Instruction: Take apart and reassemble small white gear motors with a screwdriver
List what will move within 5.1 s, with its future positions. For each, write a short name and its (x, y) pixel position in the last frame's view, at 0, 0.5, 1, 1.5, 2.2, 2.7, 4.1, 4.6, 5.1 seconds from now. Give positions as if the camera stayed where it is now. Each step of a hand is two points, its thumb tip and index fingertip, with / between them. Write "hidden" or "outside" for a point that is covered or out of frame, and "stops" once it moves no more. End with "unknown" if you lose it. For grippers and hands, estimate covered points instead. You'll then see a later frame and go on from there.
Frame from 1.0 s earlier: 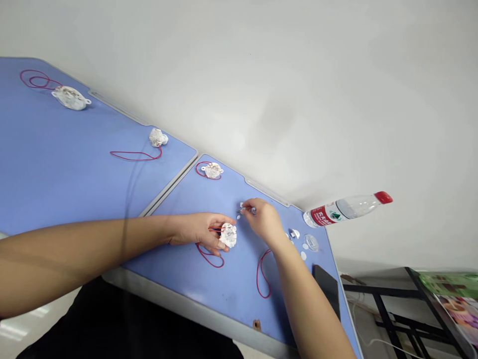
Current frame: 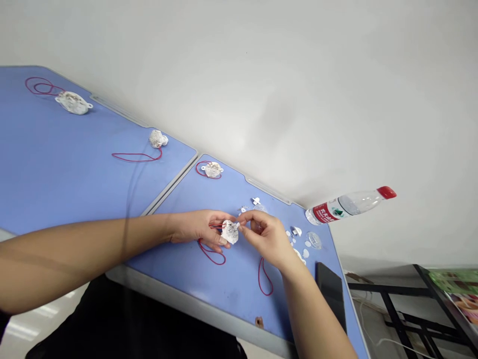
tiny white gear: (238, 224) (230, 227) (229, 228) (235, 229) hidden hidden hidden hidden hidden
left hand: (230, 249)/(240, 227) (233, 244)/(240, 225) (237, 244)/(239, 232) (235, 249)/(242, 229) (235, 249)/(241, 235) (238, 246)/(240, 238) (235, 245)/(241, 241) (235, 243)/(241, 239) (235, 243)/(243, 236)
right hand: (241, 226)/(237, 226) (235, 230)/(231, 233) (236, 228)/(233, 231) (240, 232)/(236, 231) (242, 233)/(239, 238) (239, 230)/(240, 237) (242, 237)/(235, 243) stops

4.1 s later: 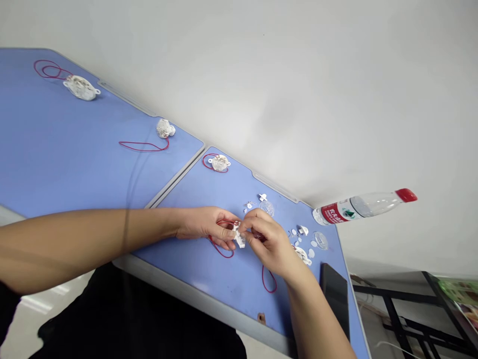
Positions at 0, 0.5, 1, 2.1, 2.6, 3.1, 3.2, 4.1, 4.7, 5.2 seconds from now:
white gear motor housing with red wire: (238, 234) (239, 233) (240, 232) (239, 228) (238, 228) (238, 227) (238, 228) (235, 219) stops
left hand: (241, 240)/(246, 236) (241, 238)/(246, 234) (241, 238)/(248, 232) (236, 231)/(246, 222) (231, 231)/(245, 218) (235, 236)/(247, 218) (236, 237)/(247, 218) (232, 226)/(243, 209) (231, 234)/(242, 208) (235, 234)/(245, 206)
right hand: (248, 232)/(240, 238) (247, 230)/(241, 235) (249, 230)/(241, 235) (279, 206)/(273, 210) (270, 209)/(265, 213) (265, 212)/(261, 216) (264, 212)/(260, 217) (251, 213)/(244, 207) (251, 215)/(248, 212) (245, 223)/(245, 221)

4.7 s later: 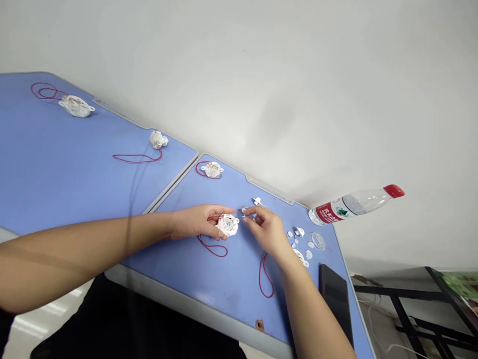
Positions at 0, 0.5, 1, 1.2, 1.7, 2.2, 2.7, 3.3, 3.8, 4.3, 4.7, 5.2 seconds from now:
small white gear with shaft: (243, 217) (236, 224) (232, 228) (231, 229) (231, 229) (231, 230) (231, 230) (230, 230) (226, 230) (226, 230) hidden hidden
left hand: (225, 240)/(236, 213) (230, 240)/(239, 211) (232, 244)/(243, 217) (233, 245)/(243, 219) (234, 245)/(242, 221) (233, 245)/(242, 221) (233, 245)/(243, 220) (232, 244)/(242, 217) (232, 245)/(239, 214) (231, 243)/(242, 218) (232, 239)/(244, 217) (232, 233)/(241, 215)
right hand: (246, 219)/(243, 217) (238, 228)/(238, 226) (237, 232)/(233, 232) (237, 233)/(232, 233) (236, 232)/(234, 232) (236, 233)/(233, 233) (236, 232)/(234, 234) (237, 234)/(232, 234) (231, 233)/(228, 235) (233, 233)/(229, 232) (231, 233)/(227, 233) (235, 234)/(231, 228)

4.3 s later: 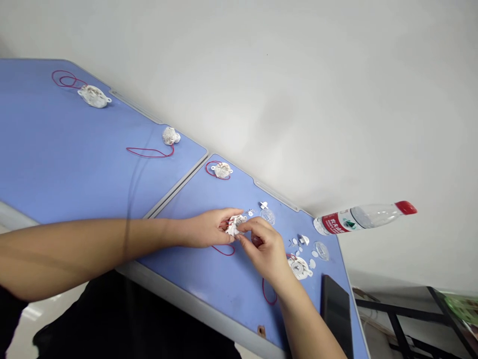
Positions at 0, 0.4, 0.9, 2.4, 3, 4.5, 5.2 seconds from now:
small white plastic gear: hidden hidden hidden hidden (266, 235) (266, 235) (256, 239)
left hand: (238, 244)/(249, 220) (240, 241)/(252, 220) (240, 235)/(248, 217) (237, 233)/(241, 206) (234, 235)/(239, 209) (236, 242)/(239, 221) (238, 247)/(241, 219)
right hand: (240, 235)/(237, 234) (238, 235)/(234, 234) (242, 236)/(239, 230) (268, 217)/(260, 217) (277, 223)/(270, 222) (273, 240)/(264, 238) (260, 243)/(252, 239)

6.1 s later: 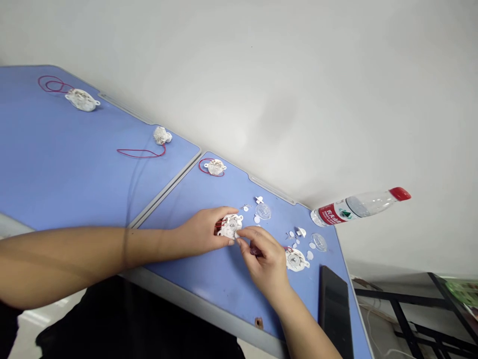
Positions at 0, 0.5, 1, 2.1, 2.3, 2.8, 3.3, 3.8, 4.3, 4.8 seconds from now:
white gear motor housing with red wire: (231, 226) (232, 228) (231, 226) (228, 220) (228, 220) (227, 221) (233, 233) stops
small white plastic gear: (237, 235) (244, 233) (243, 235) (242, 276) (242, 276) (241, 276) (245, 238) stops
left hand: (234, 243)/(239, 213) (234, 243)/(240, 214) (234, 241)/(240, 211) (232, 236)/(233, 208) (232, 236)/(233, 208) (233, 237)/(233, 209) (237, 250)/(239, 225) (240, 253)/(241, 230) stops
right hand: (242, 239)/(234, 236) (248, 235)/(243, 233) (248, 235)/(248, 231) (251, 279)/(242, 280) (255, 279)/(245, 279) (253, 278)/(242, 281) (245, 242)/(244, 237) (244, 242)/(243, 239) stops

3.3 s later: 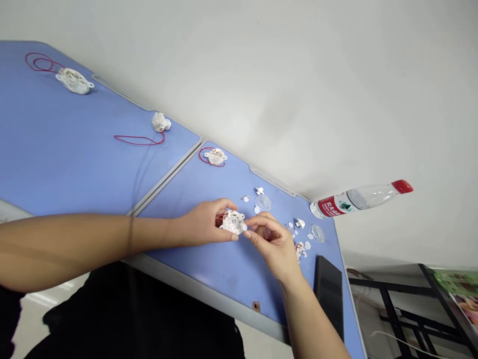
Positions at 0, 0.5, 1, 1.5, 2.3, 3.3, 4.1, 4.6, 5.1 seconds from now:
small white plastic gear: (244, 227) (243, 229) (241, 230) (242, 230) (239, 237) (237, 237) hidden hidden hidden
left hand: (237, 239)/(239, 214) (239, 242)/(240, 220) (240, 241)/(240, 222) (239, 242)/(240, 222) (235, 249)/(241, 223) (235, 248)/(242, 221) (232, 247)/(241, 223) (232, 249)/(241, 224) (233, 241)/(237, 217)
right hand: (244, 231)/(244, 226) (243, 231)/(242, 228) (242, 233)/(241, 230) (243, 233)/(243, 230) (242, 241)/(237, 237) (241, 239)/(234, 237) (243, 238)/(233, 238) (257, 229)/(256, 231) (270, 211)/(265, 211)

